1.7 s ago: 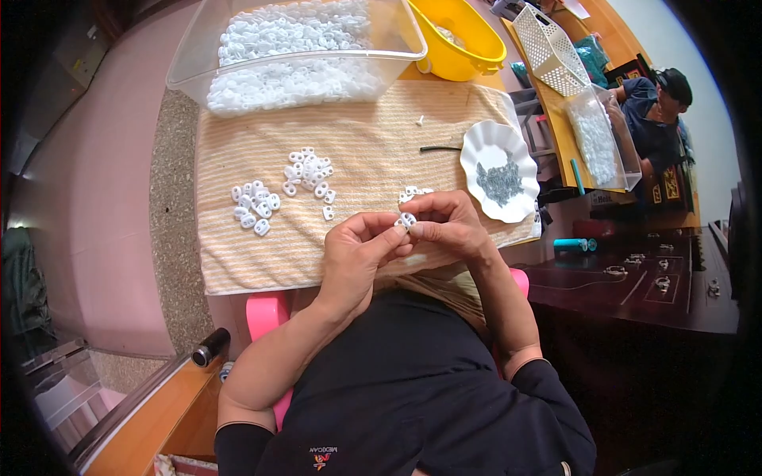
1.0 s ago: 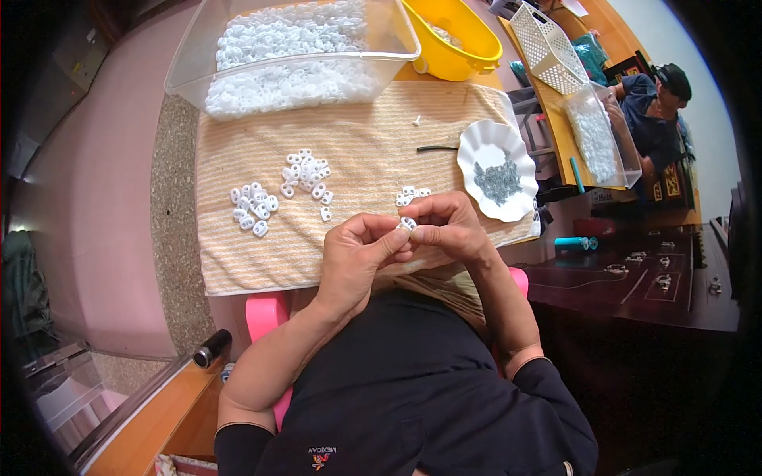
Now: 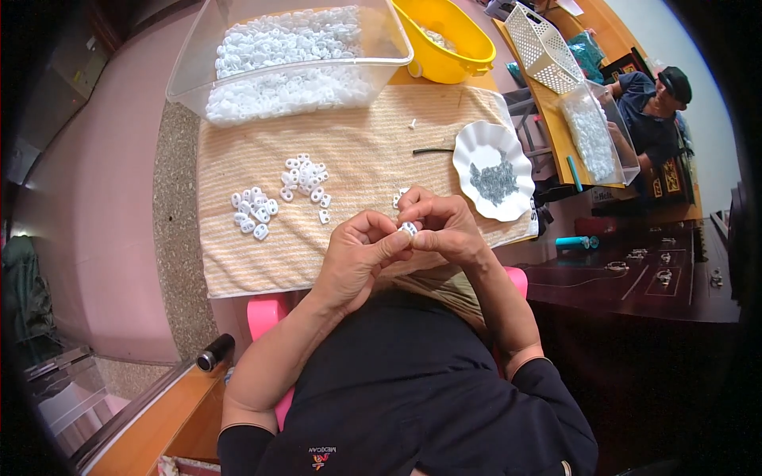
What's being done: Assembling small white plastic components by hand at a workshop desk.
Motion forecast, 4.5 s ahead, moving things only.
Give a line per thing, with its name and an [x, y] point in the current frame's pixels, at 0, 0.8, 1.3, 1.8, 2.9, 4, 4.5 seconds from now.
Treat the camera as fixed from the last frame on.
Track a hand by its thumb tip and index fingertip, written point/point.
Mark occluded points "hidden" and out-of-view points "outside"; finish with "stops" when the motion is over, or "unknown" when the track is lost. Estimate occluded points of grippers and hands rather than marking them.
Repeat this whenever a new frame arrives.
small white plastic insert: [325, 201] [325, 201] [325, 201] [325, 201] [324, 203] [389, 215] [391, 215]
left hand: [402, 233]/[395, 233] [401, 235]/[398, 235] [397, 228]/[393, 227] [406, 236]/[400, 231] [434, 267]/[429, 262] [376, 214]/[382, 211] [379, 216]/[385, 216]
right hand: [413, 241]/[402, 221] [409, 247]/[406, 227] [497, 95]/[499, 87] [441, 99]/[438, 91] [336, 202]/[335, 195] [395, 221]/[388, 211] [399, 222]/[394, 214]

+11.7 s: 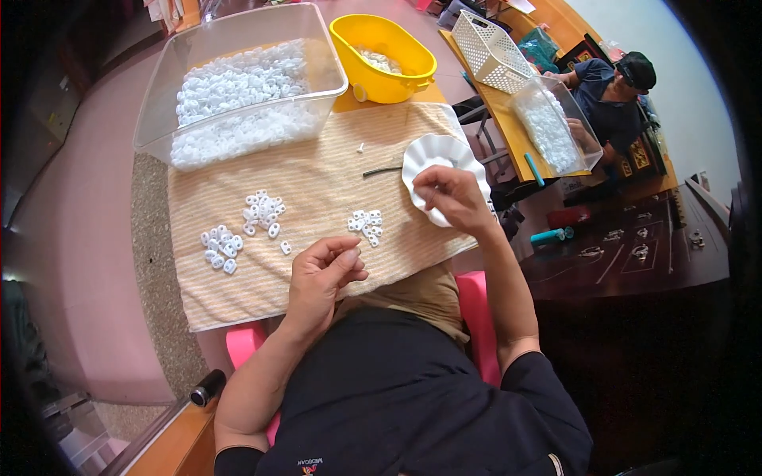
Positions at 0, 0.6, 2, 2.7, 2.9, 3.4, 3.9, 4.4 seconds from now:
tiny metal spring: [417, 190] [362, 242] hidden hidden hidden hidden hidden hidden
right hand: [420, 192]/[416, 190] [367, 246]/[365, 241] [361, 240]/[356, 242] [356, 235]/[351, 238] [358, 235]/[353, 238] [358, 237]/[351, 237] [359, 237]/[354, 241] [365, 240]/[357, 239]

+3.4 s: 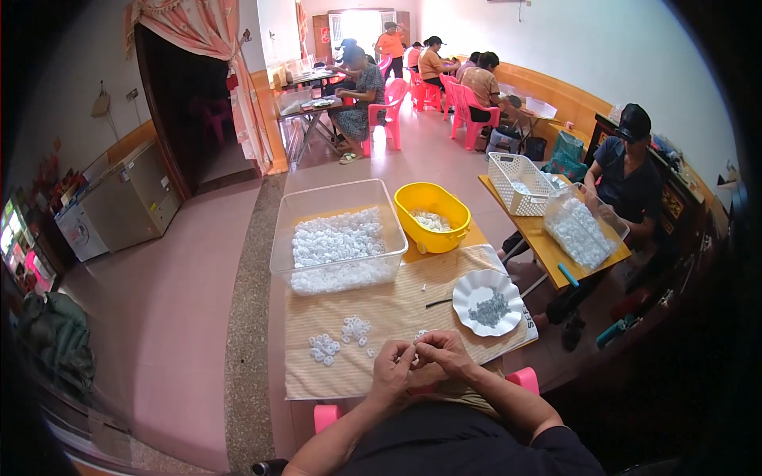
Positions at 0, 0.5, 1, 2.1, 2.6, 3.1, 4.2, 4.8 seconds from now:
right hand: [420, 345]/[415, 346] [421, 345]/[418, 349] [425, 347]/[420, 347] [420, 348]/[415, 349] [420, 351]/[418, 352] [429, 315]/[431, 318] [419, 343]/[417, 345] [425, 320]/[427, 319]

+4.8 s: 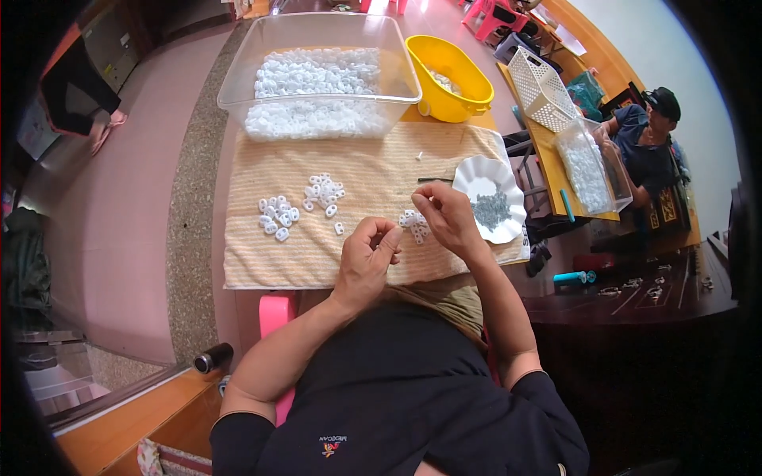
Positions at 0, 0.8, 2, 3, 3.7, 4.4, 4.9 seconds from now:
right hand: [418, 199]/[420, 198] [409, 236]/[404, 228] [417, 228]/[412, 227] [414, 231]/[408, 229] [412, 234]/[408, 232] stops

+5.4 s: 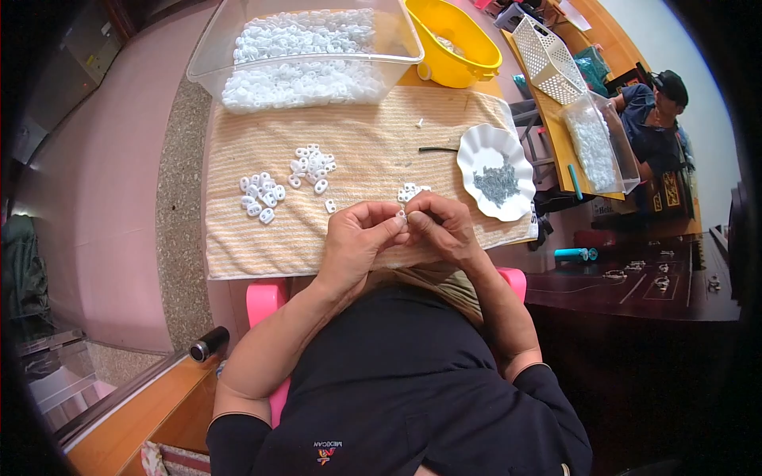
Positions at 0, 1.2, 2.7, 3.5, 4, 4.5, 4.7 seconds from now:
small white plastic insert: [401, 215] [401, 212] [442, 252] [429, 239] [411, 218] [397, 208] [395, 208]
tiny metal spring: [405, 215] [406, 210] [447, 250] [434, 234] [416, 216] [400, 208] [399, 208]
white oval plastic housing: [320, 186] [320, 186] [320, 186] [321, 179] [394, 185] [407, 196] [407, 197]
left hand: [400, 219]/[401, 210] [401, 216]/[401, 207] [436, 258]/[438, 246] [423, 242]/[426, 233] [402, 224]/[403, 216] [390, 213]/[389, 207] [389, 214]/[388, 207]
right hand: [411, 215]/[409, 219] [415, 210]/[407, 213] [349, 193]/[341, 185] [343, 199]/[336, 184] [395, 191]/[392, 184] [416, 202]/[409, 189] [414, 207]/[405, 184]

